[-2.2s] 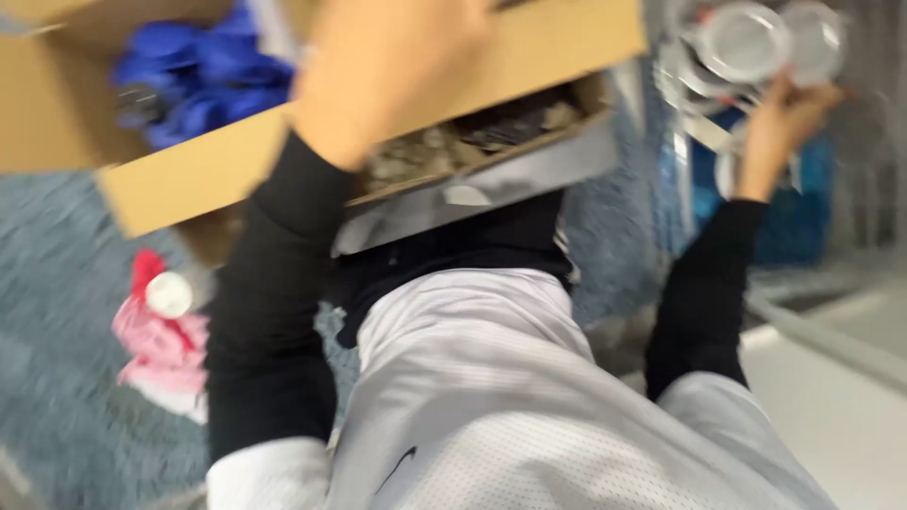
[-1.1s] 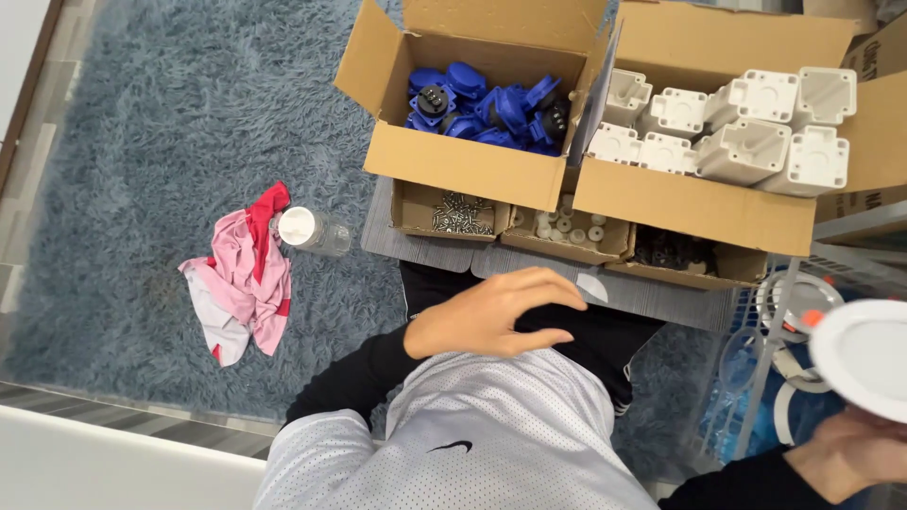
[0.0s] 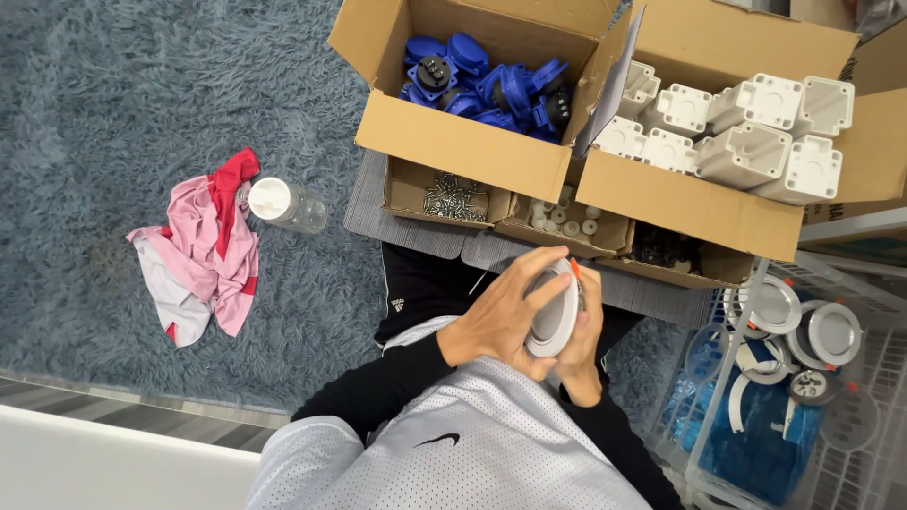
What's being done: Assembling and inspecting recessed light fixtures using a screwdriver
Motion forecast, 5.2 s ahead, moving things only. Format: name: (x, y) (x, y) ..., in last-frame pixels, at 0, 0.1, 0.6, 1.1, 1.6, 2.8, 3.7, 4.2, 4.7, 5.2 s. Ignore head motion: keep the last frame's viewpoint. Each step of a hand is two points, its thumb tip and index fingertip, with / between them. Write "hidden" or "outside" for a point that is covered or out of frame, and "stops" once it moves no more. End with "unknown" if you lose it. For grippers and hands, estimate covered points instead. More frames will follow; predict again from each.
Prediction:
white trim ring: (553, 307) (553, 303) (528, 286) (499, 287) (470, 281) (472, 278) (481, 263) (509, 274) (524, 278) (528, 274)
grey LED housing with orange clips: (575, 305) (575, 301) (555, 302) (542, 305) (554, 306) (518, 267) stops
white diffuser disc: (548, 310) (549, 306) (525, 291) (503, 302) (472, 292) (488, 290) (573, 241) (541, 218) stops
left hand: (561, 365)/(575, 280) (562, 357)/(573, 273) (515, 317)/(541, 248) (492, 295)/(523, 269) (459, 275)/(476, 254) (481, 292)/(475, 271) (484, 276)/(470, 255) (507, 286)/(496, 265) (481, 284)/(498, 243) (489, 279)/(485, 216)
right hand: (593, 317)/(565, 268) (591, 310)/(565, 267) (569, 314)/(564, 267) (569, 313)/(558, 269) (585, 337)/(590, 284) (524, 300)/(546, 274) (607, 249)/(605, 246) (555, 285)/(574, 242) (559, 293)/(566, 292) (565, 316)/(571, 291)

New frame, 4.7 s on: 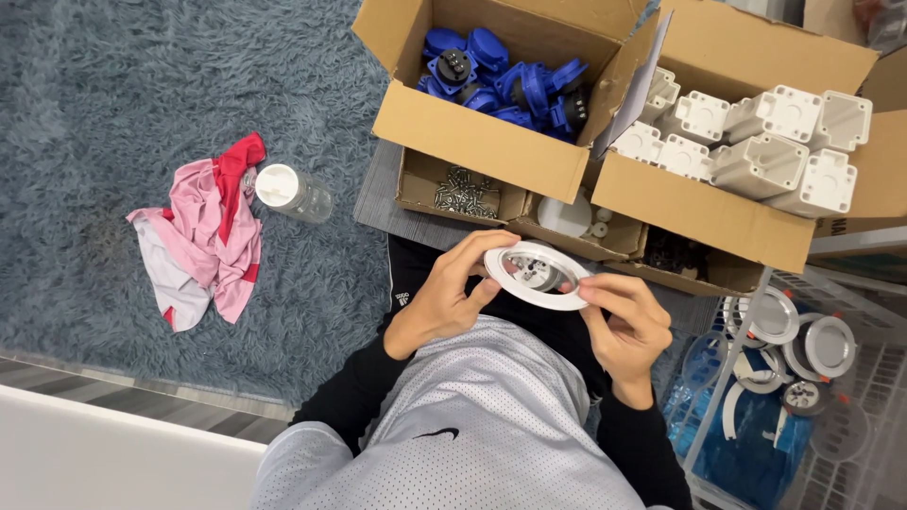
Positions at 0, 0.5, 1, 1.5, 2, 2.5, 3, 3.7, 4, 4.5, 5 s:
white trim ring: (539, 275) (543, 271) (543, 287) (551, 275) (568, 274) (581, 269) (584, 259) (539, 80) (536, 86) (540, 117) (540, 117)
left hand: (499, 279)/(515, 239) (505, 275)/(504, 211) (515, 277)/(525, 277) (516, 279)/(518, 250) (528, 282)/(535, 256) (541, 276)/(553, 249) (550, 254)/(569, 220) (524, 63)/(524, 46) (514, 75)/(509, 18) (503, 351)/(510, 319) (520, 291)/(503, 285)
right hand: (573, 292)/(581, 291) (580, 314)/(588, 290) (581, 294)/(579, 308) (595, 287)/(612, 266) (605, 292)/(613, 276) (615, 291)/(631, 273) (617, 294)/(632, 266) (566, 366)/(561, 348) (548, 342)/(551, 312) (562, 341)/(559, 328) (561, 336)/(556, 326)

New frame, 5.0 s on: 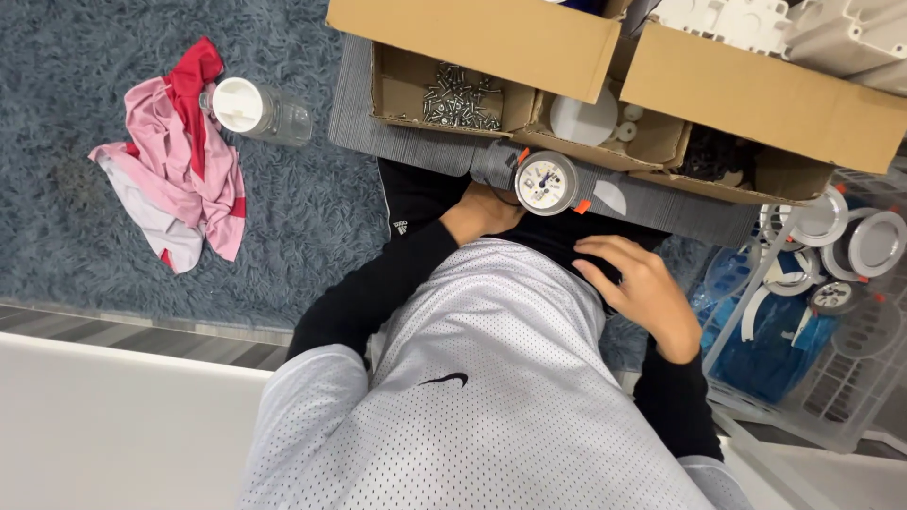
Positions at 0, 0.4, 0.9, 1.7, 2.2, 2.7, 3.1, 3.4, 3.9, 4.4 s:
orange-handled screwdriver: hidden hidden (530, 260) (711, 248) (712, 206) (687, 193) (677, 186) stops
left hand: (531, 209)/(512, 202) (527, 211)/(501, 212) (487, 279)/(507, 282) (566, 225)/(540, 157) (562, 211)/(535, 151) (563, 211)/(537, 154) (563, 212)/(542, 157) stops
right hand: (577, 264)/(571, 252) (553, 251)/(550, 238) (541, 276)/(539, 244) (773, 279)/(840, 239) (763, 228)/(869, 198) (725, 212)/(807, 177) (713, 203)/(795, 163) (707, 193)/(788, 164) (706, 196)/(781, 166) (707, 198)/(775, 169)

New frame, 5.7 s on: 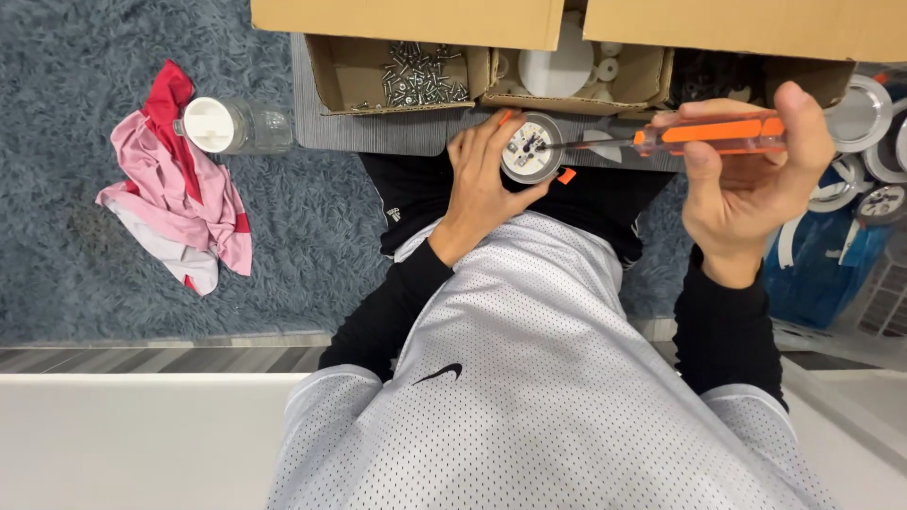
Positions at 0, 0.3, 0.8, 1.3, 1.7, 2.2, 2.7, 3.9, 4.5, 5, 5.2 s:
grey LED housing with orange clips: (530, 147) (530, 149) (530, 148) (532, 147) (532, 147) (534, 143) (522, 154) (562, 205) (563, 216) (558, 192) (559, 201)
orange-handled screwdriver: (660, 139) (656, 142) (637, 144) (658, 135) (644, 120) (610, 122) (716, 171) (666, 221) (657, 223) (661, 209) (656, 218)
left hand: (554, 176)/(519, 122) (555, 176)/(519, 122) (555, 174)/(517, 122) (556, 173)/(519, 120) (555, 174)/(521, 121) (557, 173)/(521, 115) (549, 189)/(507, 118) (550, 239)/(539, 191) (539, 240)/(542, 197) (546, 228)/(537, 177) (524, 215)/(535, 181)
right hand: (697, 141)/(785, 91) (691, 145)/(776, 96) (621, 161)/(711, 110) (663, 141)/(783, 94) (652, 119)/(759, 67) (607, 136)/(677, 75) (732, 163)/outside (589, 220)/(630, 193) (587, 234)/(611, 174) (588, 208)/(637, 186) (580, 225)/(629, 194)

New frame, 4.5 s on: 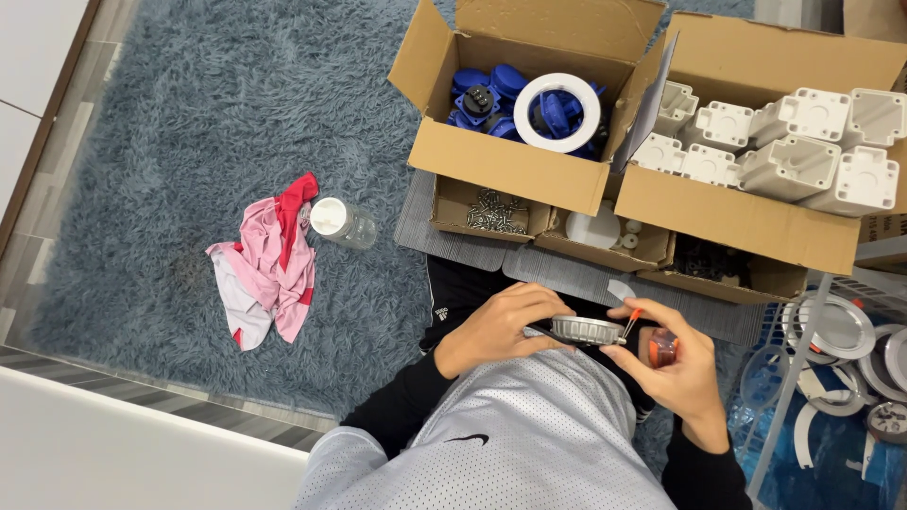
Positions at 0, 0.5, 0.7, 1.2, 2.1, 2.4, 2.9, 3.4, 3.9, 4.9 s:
grey LED housing with orange clips: (587, 330) (584, 311) (584, 318) (584, 309) (585, 311) (582, 320) (591, 315) (500, 80) (474, 76) (480, 86)
orange-handled screwdriver: (660, 347) (663, 338) (659, 342) (663, 336) (665, 342) (660, 343) (665, 346) (626, 348) (591, 335) (626, 341)
left hand: (564, 346)/(571, 313) (572, 337)/(570, 297) (554, 328)/(567, 300) (571, 334)/(573, 295) (571, 332)/(575, 299) (561, 325)/(573, 307) (562, 320)/(579, 293) (497, 110)/(480, 55) (480, 83)/(465, 55) (547, 173)/(538, 156)
right hand: (605, 348)/(626, 303) (606, 328)/(645, 316) (599, 339)/(639, 320) (609, 321)/(644, 310) (611, 321)/(644, 321) (601, 338)/(627, 311) (600, 327)/(641, 302) (617, 349)/(615, 340) (578, 335)/(586, 319) (886, 357)/(884, 366)

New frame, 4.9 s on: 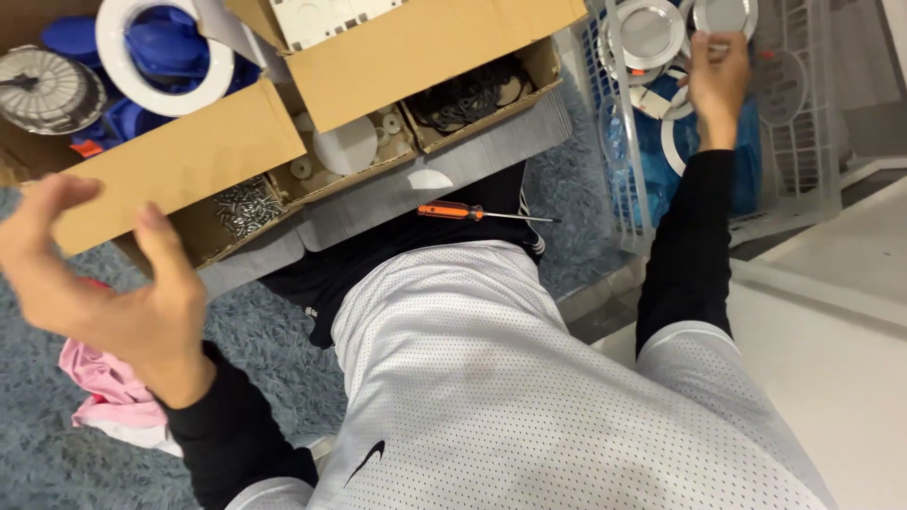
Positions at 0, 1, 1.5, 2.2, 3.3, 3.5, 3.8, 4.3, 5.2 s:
white trim ring with diffuser: (724, 14) (636, 66) (317, 239) (376, 249) (371, 239) (357, 248) (333, 247) (319, 252) (334, 239)
grey LED housing with orange clips and black wire: hidden (617, 159) (288, 258) (354, 262) (404, 240) (414, 221) (397, 219) (364, 193) (371, 198)
left hand: (128, 195)/(86, 187) (395, 276)/(324, 210) (392, 282)/(212, 188) (412, 300)/(336, 184) (326, 250)/(355, 203) (316, 249)/(348, 233) (295, 256)/(323, 231) (282, 266)/(303, 236) (314, 263)/(315, 228)
right hand: (698, 32)/(702, 42) (679, 108)/(730, 78) (401, 267)/(384, 241) (406, 244)/(374, 186) (426, 224)/(425, 152) (443, 192)/(441, 148) (426, 213)/(405, 182) (393, 189)/(391, 177) (444, 260)/(454, 250)

